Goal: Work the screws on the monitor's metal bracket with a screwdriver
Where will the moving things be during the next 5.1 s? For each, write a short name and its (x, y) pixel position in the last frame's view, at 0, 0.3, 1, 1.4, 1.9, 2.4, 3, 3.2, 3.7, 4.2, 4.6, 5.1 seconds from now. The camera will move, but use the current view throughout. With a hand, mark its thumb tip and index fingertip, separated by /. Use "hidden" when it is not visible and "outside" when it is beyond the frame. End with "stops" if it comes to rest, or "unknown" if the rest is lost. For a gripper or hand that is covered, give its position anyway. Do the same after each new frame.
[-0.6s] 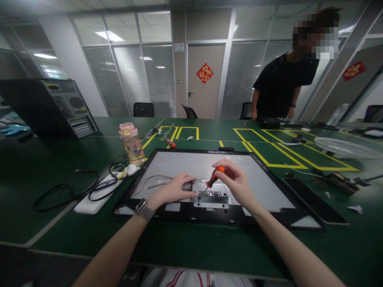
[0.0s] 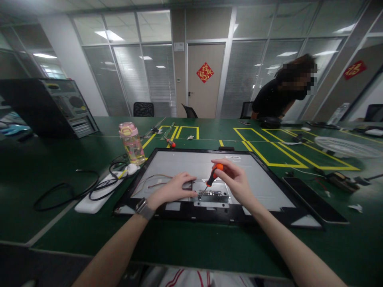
right hand: (206, 176)/(202, 168) (209, 175)/(203, 171) (210, 174)/(202, 166) (209, 175)/(203, 168) (210, 175)/(203, 164) (209, 175)/(203, 168) (215, 174)/(204, 165) (210, 174)/(204, 167) (209, 175)/(204, 170) (203, 178)/(213, 179) (209, 178)/(209, 174) (211, 171)/(204, 163)

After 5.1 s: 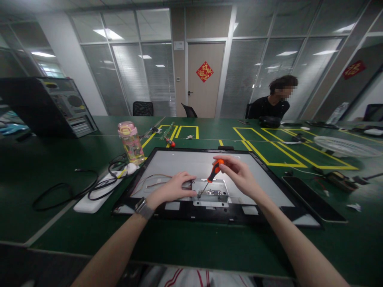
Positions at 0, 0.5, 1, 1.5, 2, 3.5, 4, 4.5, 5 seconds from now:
right hand: (211, 170)/(204, 163) (212, 173)/(205, 165) (212, 171)/(207, 165) (212, 175)/(209, 168) (210, 176)/(206, 167) (209, 177)/(208, 169) (205, 180)/(206, 174) stops

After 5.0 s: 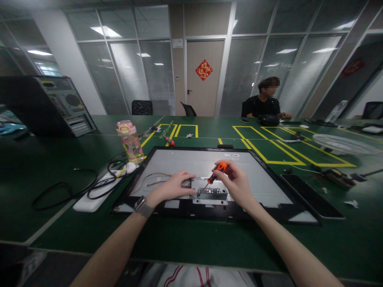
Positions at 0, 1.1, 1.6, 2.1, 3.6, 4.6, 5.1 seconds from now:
orange and black screwdriver: (212, 177) (233, 175) (231, 177) (230, 175) stops
right hand: (205, 177)/(207, 172) (224, 166)/(226, 169) (228, 173)/(221, 168) (228, 165)/(221, 167) (224, 167)/(219, 161) (225, 168)/(219, 162) (226, 167)/(220, 164)

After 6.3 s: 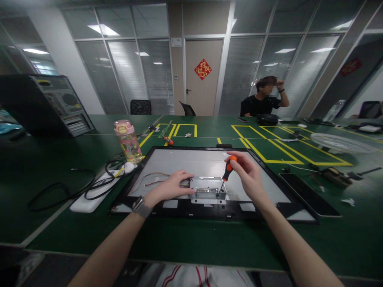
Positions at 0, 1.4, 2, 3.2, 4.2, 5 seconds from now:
right hand: (223, 167)/(219, 159) (219, 170)/(216, 164) (223, 170)/(216, 164) (220, 171)/(216, 162) (218, 173)/(215, 165) (221, 171)/(214, 159)

